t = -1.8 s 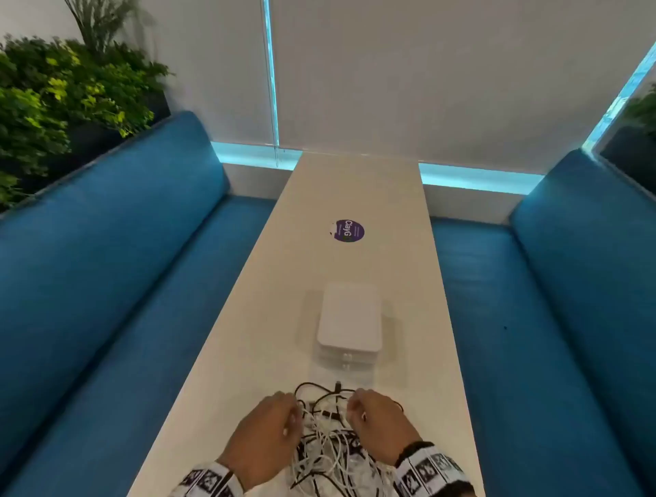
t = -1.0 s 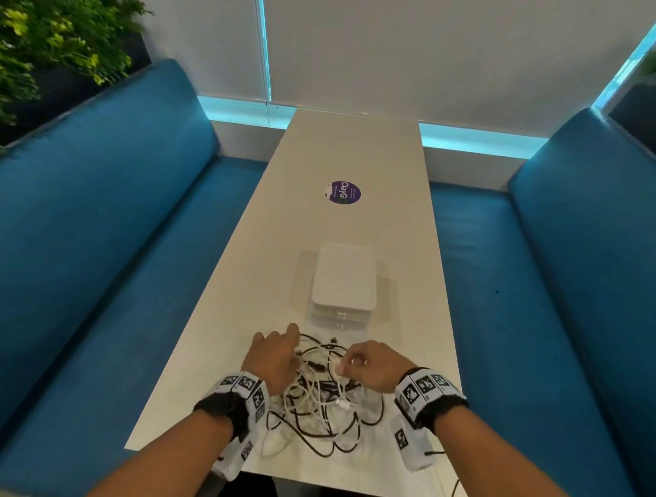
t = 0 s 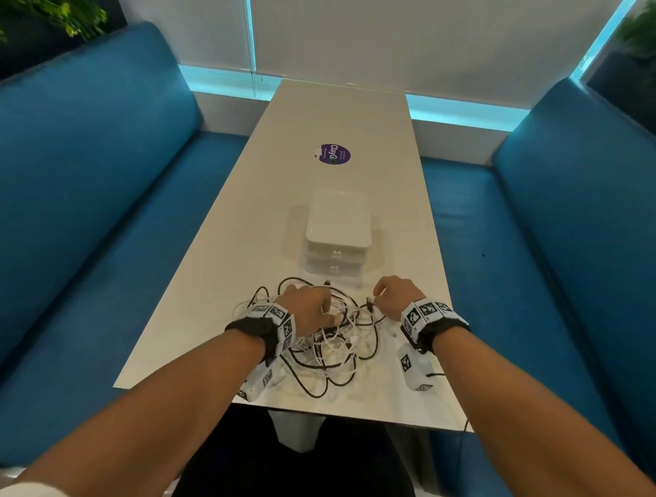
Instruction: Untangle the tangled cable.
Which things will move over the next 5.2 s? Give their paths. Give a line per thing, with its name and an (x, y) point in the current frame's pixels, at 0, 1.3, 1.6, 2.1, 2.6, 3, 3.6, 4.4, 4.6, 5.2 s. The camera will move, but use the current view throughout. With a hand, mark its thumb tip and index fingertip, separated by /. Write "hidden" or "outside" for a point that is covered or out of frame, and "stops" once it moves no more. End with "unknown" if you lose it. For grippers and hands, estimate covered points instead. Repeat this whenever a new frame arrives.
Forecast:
tangle of black and white cables: (322, 338) (320, 339) (323, 341) (330, 340) (330, 340) (319, 341) (320, 346) (309, 344) stops
black cable: hidden hidden hidden (353, 283) (353, 274) (359, 279) (360, 288) (375, 300) (373, 318) (358, 297)
left hand: (341, 317)/(325, 312) (309, 294)/(316, 296) (327, 295)/(330, 285) (343, 285)/(344, 290) (342, 280)/(353, 285) (332, 293)/(342, 294) (339, 299)/(348, 300) (342, 302)/(347, 298) (345, 301)/(349, 300) (344, 300)/(338, 302)
right hand: (378, 298)/(375, 294) (340, 285)/(322, 276) (342, 286)/(337, 285) (358, 277)/(363, 278) (350, 259)/(355, 271) (364, 262)/(369, 266) (363, 262)/(360, 275) (391, 268)/(390, 276) (369, 281)/(371, 289) (360, 299)/(364, 309)

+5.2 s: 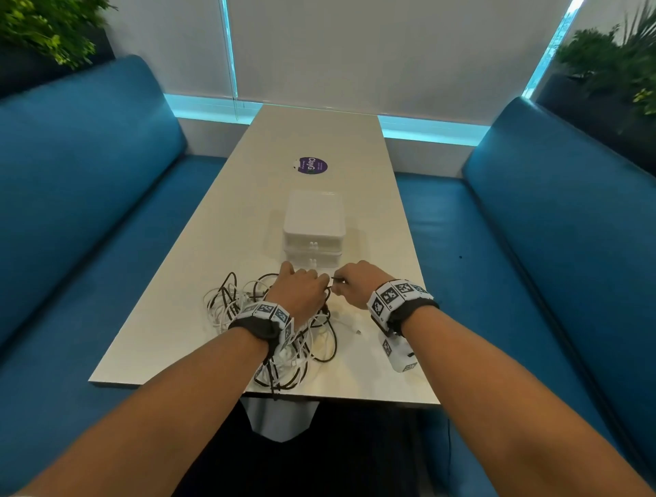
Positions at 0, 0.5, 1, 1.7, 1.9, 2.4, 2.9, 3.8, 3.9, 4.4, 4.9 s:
tangle of black and white cables: (287, 332) (288, 332) (274, 318) (271, 316) (270, 317) (266, 314) (251, 314) (244, 316) (245, 317) (244, 314) (249, 314)
black cable: (335, 283) (344, 274) (342, 275) (349, 281) (347, 279) (351, 270) (350, 287) (352, 285) (345, 297) (346, 291) (355, 292)
left hand: (322, 286)/(317, 289) (327, 294)/(328, 274) (333, 307)/(325, 290) (334, 280)/(315, 293) (334, 274)/(322, 281) (334, 290)/(339, 281) (333, 288)/(337, 293) (328, 293)/(320, 298) (328, 295)/(322, 299) (311, 301)/(311, 299) (319, 298)/(323, 294)
right hand: (337, 284)/(342, 294) (356, 268)/(358, 274) (350, 265)/(365, 275) (355, 275)/(369, 289) (352, 274)/(366, 287) (357, 263)/(368, 271) (364, 277)/(368, 275) (370, 273)/(374, 265) (353, 282)/(349, 262) (372, 284)/(367, 289) (336, 292)/(338, 300)

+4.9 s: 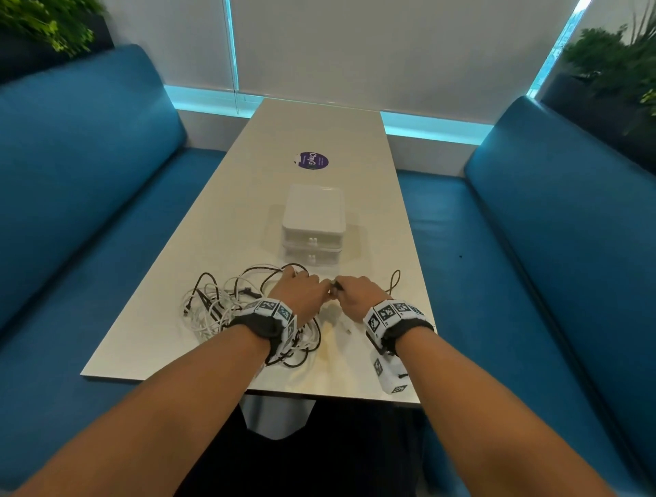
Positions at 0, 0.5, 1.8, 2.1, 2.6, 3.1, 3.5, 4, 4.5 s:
tangle of black and white cables: (246, 309) (245, 308) (252, 313) (260, 314) (266, 313) stops
black cable: (354, 289) (359, 283) (377, 268) (372, 261) (397, 265) (394, 260) (394, 263) (387, 273) (399, 273)
left hand: (317, 294)/(321, 291) (316, 299)/(309, 304) (310, 290)/(315, 291) (329, 295)/(324, 296) (320, 293)/(316, 301) (310, 298)/(311, 300) (304, 290)/(300, 301) (307, 292)/(306, 304) (308, 293)/(301, 302)
right hand: (335, 289)/(336, 297) (364, 281)/(359, 278) (332, 288)/(334, 299) (352, 278)/(351, 289) (360, 284)/(357, 282) (331, 288)/(338, 295) (375, 281)/(382, 285) (320, 298)/(323, 305) (348, 289)/(353, 291)

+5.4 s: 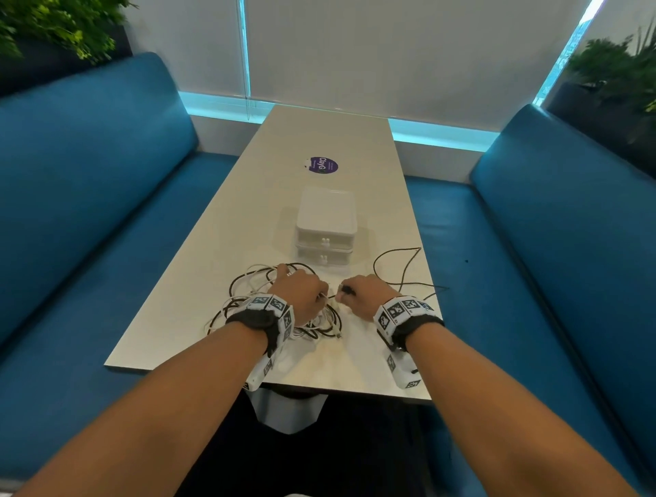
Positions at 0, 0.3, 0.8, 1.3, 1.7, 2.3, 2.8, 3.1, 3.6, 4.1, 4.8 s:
tangle of black and white cables: (273, 309) (267, 306) (261, 306) (257, 305) (255, 303) stops
black cable: (403, 275) (406, 273) (409, 279) (415, 277) (455, 297) (445, 304) stops
white cable: hidden hidden hidden (343, 287) (343, 287) (341, 273) (347, 296) (336, 300) (348, 304) (339, 295) (336, 298)
left hand: (323, 293)/(319, 303) (309, 286)/(304, 298) (318, 287)/(345, 268) (325, 309)/(333, 307) (312, 312)/(317, 313) (327, 276)/(322, 286) (323, 299)/(323, 309) (326, 306)/(329, 313) (309, 299)/(318, 301) (318, 302)/(325, 302) (313, 297)/(322, 300)
right hand: (339, 294)/(343, 298) (364, 276)/(368, 282) (358, 297)/(357, 294) (376, 302)/(380, 299) (407, 302)/(407, 300) (353, 284)/(357, 295) (364, 281)/(364, 287) (334, 268)/(341, 289) (353, 283)/(365, 300) (341, 276)/(349, 289) (343, 297)/(348, 306)

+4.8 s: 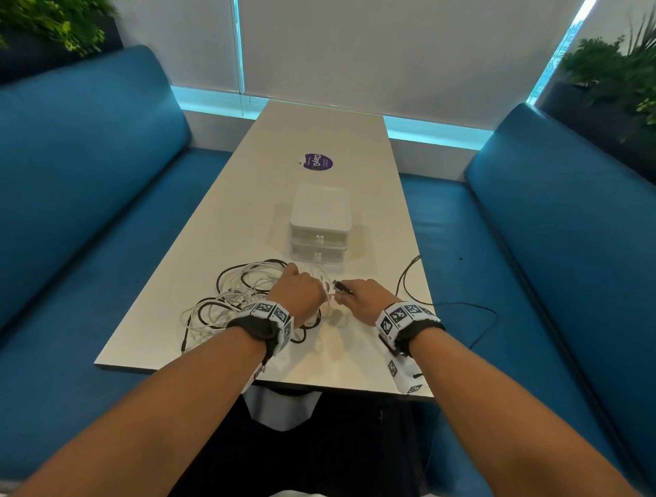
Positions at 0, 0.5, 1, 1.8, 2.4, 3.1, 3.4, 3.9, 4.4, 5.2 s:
tangle of black and white cables: (244, 303) (246, 302) (246, 304) (258, 303) (259, 302) (256, 298) (256, 300) (256, 301) (251, 299) (249, 299)
black cable: (439, 303) (447, 306) (438, 307) (439, 308) (439, 309) (441, 293) (442, 310) (443, 317) (455, 312) (424, 304)
white cable: (330, 295) (351, 316) (341, 317) (342, 318) (343, 308) (356, 298) (428, 287) (437, 298) (444, 307) (437, 284)
left hand: (307, 294)/(316, 297) (303, 291)/(313, 295) (320, 290)/(312, 292) (316, 288)/(317, 289) (310, 296)/(320, 298) (309, 291)/(314, 295) (311, 291)/(314, 295) (317, 296)/(319, 301) (308, 308)/(301, 301) (332, 289)/(343, 276)
right hand: (337, 295)/(342, 303) (359, 278)/(362, 286) (338, 292)/(336, 304) (339, 289)/(334, 296) (351, 281)/(350, 284) (371, 281)/(374, 288) (336, 290)/(340, 293) (342, 290)/(346, 291) (411, 304)/(411, 304) (372, 294)/(371, 296)

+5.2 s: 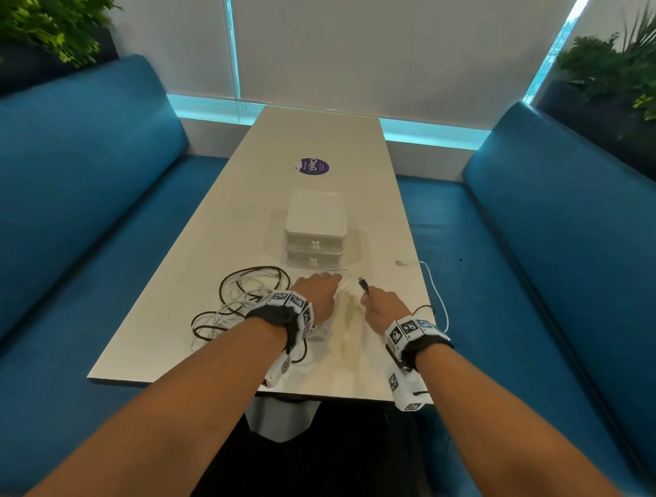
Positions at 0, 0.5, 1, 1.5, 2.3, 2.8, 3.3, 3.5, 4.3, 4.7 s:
black cable: (422, 308) (423, 315) (424, 317) (422, 317) (419, 305) (420, 315) (423, 321) (425, 321) (428, 323) (435, 330)
white cable: (434, 289) (438, 293) (434, 298) (432, 299) (449, 330) (448, 337) (446, 345) (433, 325) (437, 330) hidden
left hand: (328, 296)/(339, 281) (335, 306)/(354, 301) (316, 319)/(335, 322) (337, 329)/(319, 341) (329, 320)/(321, 325) (323, 314)/(315, 313) (316, 309)/(321, 307) (309, 305)/(310, 307) (318, 307)/(322, 312) (303, 310)/(309, 315)
right hand: (370, 299)/(368, 301) (367, 293)/(361, 307) (352, 317)/(368, 315) (359, 280)/(360, 301) (331, 294)/(338, 313) (352, 303)/(345, 304) (335, 298)/(332, 315) (348, 297)/(346, 307) (335, 305)/(340, 311) (380, 298)/(383, 301)

